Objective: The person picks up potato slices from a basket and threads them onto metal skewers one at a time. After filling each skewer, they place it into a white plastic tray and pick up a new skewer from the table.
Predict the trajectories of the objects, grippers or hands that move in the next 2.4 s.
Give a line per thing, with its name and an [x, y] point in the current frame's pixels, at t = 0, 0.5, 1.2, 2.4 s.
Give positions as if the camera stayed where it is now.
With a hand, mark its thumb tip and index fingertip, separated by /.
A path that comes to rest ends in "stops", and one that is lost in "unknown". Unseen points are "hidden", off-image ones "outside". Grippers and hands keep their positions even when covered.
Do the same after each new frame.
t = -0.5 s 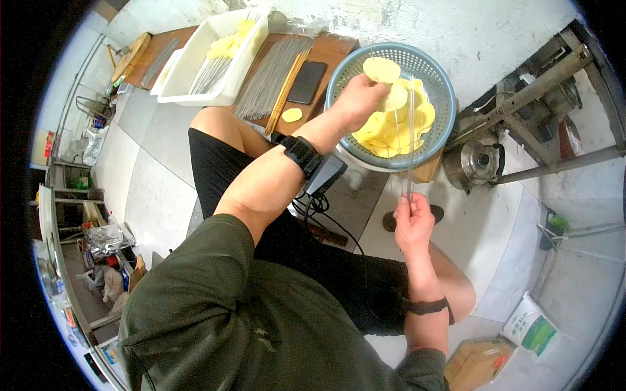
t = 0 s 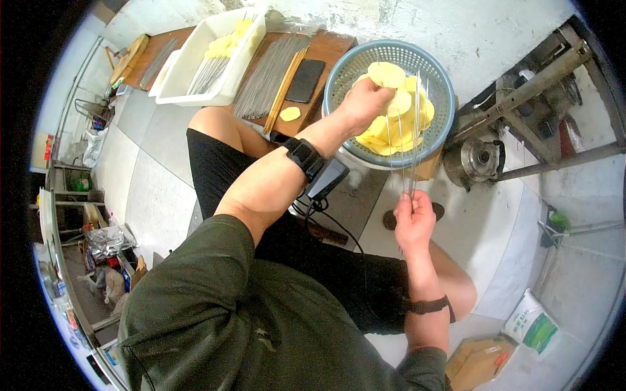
yellow potato slice: [386, 74] [386, 76] [394, 87] [407, 113]
left hand: [394, 87]/[400, 81] [392, 87]/[395, 77] [400, 97]/[404, 85] [401, 98]/[410, 104]

